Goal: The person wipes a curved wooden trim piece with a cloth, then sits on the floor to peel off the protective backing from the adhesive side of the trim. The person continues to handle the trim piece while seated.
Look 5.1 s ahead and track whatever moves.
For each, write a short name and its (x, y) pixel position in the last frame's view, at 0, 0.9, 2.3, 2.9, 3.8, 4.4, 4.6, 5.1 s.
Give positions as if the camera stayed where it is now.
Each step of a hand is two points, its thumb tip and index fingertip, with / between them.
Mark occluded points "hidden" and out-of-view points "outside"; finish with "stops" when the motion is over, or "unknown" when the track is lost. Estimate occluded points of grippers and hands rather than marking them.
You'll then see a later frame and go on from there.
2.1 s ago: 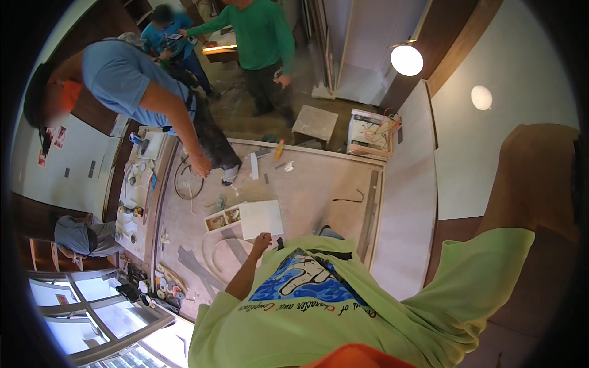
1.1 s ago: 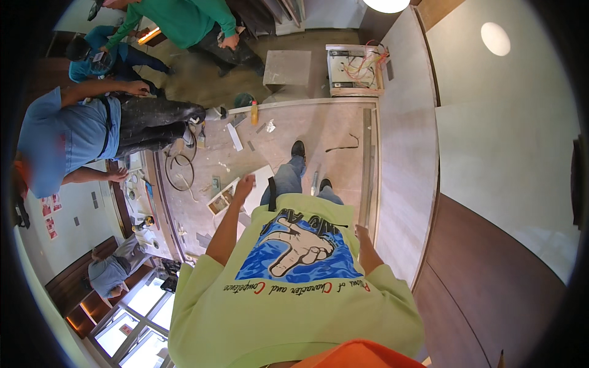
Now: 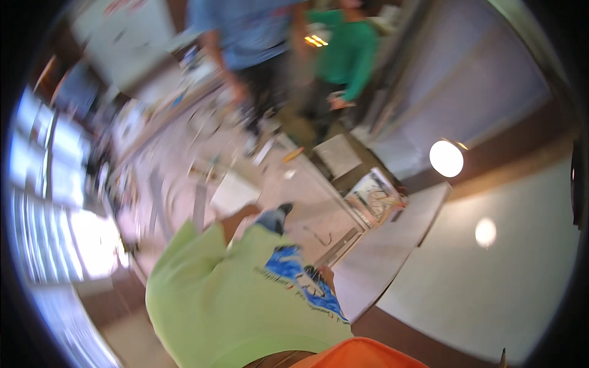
left hand: (259, 211)/(259, 210) (254, 244)/(255, 245) (209, 257)/(211, 259) (209, 244)/(211, 246) (252, 205)/(251, 209) (291, 155)/(289, 160) (299, 138)/(296, 141) (300, 149)/(298, 153)
right hand: (317, 267)/(318, 267) (309, 254)/(309, 255) (265, 253)/(267, 253) (278, 254)/(276, 256) (331, 242)/(328, 243) (342, 211)/(339, 212) (344, 194)/(339, 195) (336, 202)/(331, 205)

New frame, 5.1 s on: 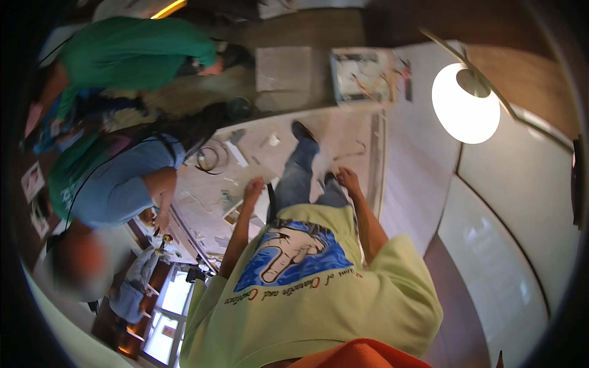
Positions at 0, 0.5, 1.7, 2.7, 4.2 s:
left hand: (260, 181)/(262, 178) (268, 173)/(270, 172) (297, 148)/(297, 145) outside unknown
right hand: (340, 168)/(338, 168) (341, 157)/(339, 155) (450, 119)/(451, 111) (505, 36)/(520, 39) (357, 75)/(359, 72)

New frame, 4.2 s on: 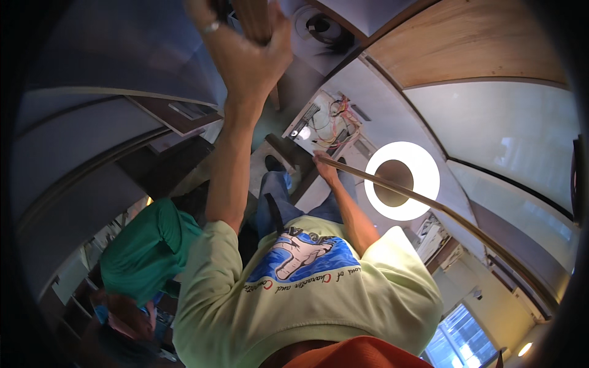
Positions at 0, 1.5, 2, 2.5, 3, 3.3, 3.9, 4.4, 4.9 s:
brown edge banding roll: (326, 28) (306, 32) (276, 121) (373, 268) (418, 309) (436, 301) (464, 330) (480, 333) (459, 341)
left hand: (278, 3)/outside (205, 80)/(179, 70) (250, 65)/(221, 45) (347, 50)/(324, 25) (307, 66)/(305, 48) (321, 177)/(317, 169) (432, 287)/(429, 283) (436, 291)/(439, 288) (434, 305)/(434, 302)
right hand: (313, 159)/(313, 152) (310, 39)/(319, 34) (297, 113)/(296, 116) (327, 170)/(326, 167) (360, 205)/(357, 201) (392, 223)/(387, 219) (424, 281)/(426, 282) (430, 304)/(430, 298) (433, 309)/(433, 303)

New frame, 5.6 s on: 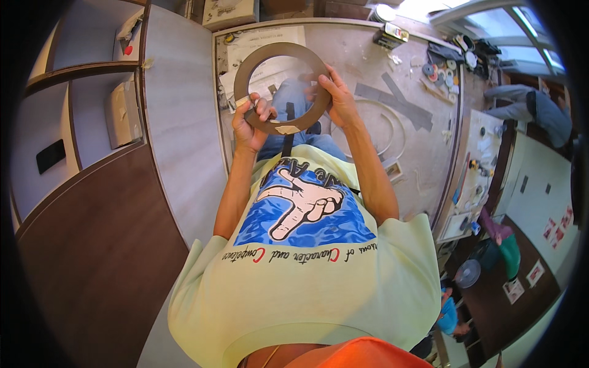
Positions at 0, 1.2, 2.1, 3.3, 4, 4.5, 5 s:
brown edge banding roll: (282, 88) outside (243, 51) (237, 91) (212, 65) (216, 53) (245, 52)
small piece of beige masking tape: (287, 130) hidden hidden (187, 98) (192, 101) (189, 112) hidden
left hand: (247, 103)/(256, 97) (208, 1)/outside (259, 59)/(255, 56) (302, 104)/(274, 83) (273, 64)/(243, 56) (236, 13)/(234, 30) (237, 14)/(238, 32)
right hand: (322, 77)/(317, 64) outside (272, 40)/(259, 48) (201, 82)/(203, 103) (187, 93)/(190, 100) (182, 106)/(186, 114) (224, 66)/(220, 75)

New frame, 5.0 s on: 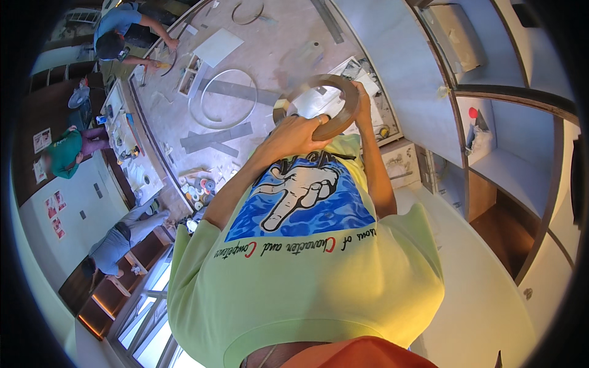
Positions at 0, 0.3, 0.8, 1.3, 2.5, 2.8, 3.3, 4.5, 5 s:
brown edge banding roll: (317, 108) (303, 72) (254, 57) (280, 55) (266, 40) (249, 26) (292, 34) (265, 34) (273, 33)
left hand: (328, 143)/(323, 124) (301, 85)/(302, 87) (204, 71)/(215, 70) (246, 71)/(272, 64) (224, 15)/(239, 12) (212, 19)/(237, 11) (284, 60)/(296, 55) (226, 9)/(241, 7) (240, 25)/(262, 8)
right hand: (341, 91)/(345, 82) (329, 83)/(325, 73) (309, 52)/(291, 52) (309, 34)/(293, 37) (289, 74)/(290, 50) (278, 52)/(275, 44) (302, 2)/(288, 9) (294, 69)/(291, 44) (279, 75)/(278, 54)

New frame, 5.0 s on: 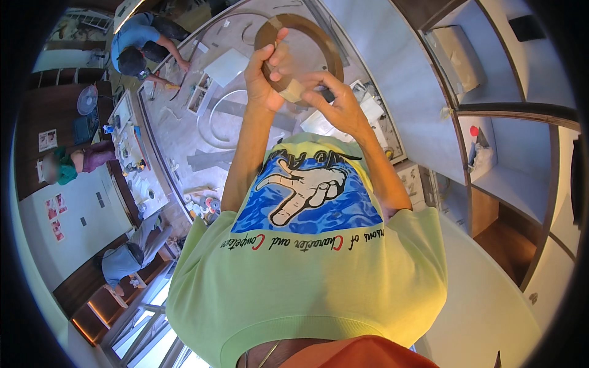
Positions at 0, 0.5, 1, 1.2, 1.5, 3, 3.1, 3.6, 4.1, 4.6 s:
brown edge banding roll: (298, 58) (302, 54) (295, 55) (295, 54) (296, 49) (288, 49) (297, 52) (320, 67) (329, 84) (313, 83)
left hand: (268, 47)/(288, 32) (273, 55)/(292, 31) (281, 58)/(296, 34) (285, 55)/(296, 31) (290, 49)/(298, 28) (255, 33)/(276, 27) (268, 40)/(286, 35) (295, 39)/(288, 20) (324, 83)/(319, 74) (310, 84)/(303, 78)
right hand: (303, 98)/(301, 77) (303, 90)/(302, 87) (303, 85)/(300, 86) (305, 89)/(302, 87) (307, 85)/(312, 83) (310, 69)/(313, 56) (321, 63)/(320, 55) (357, 50)/(347, 53) (371, 64)/(366, 50) (334, 74)/(333, 74)

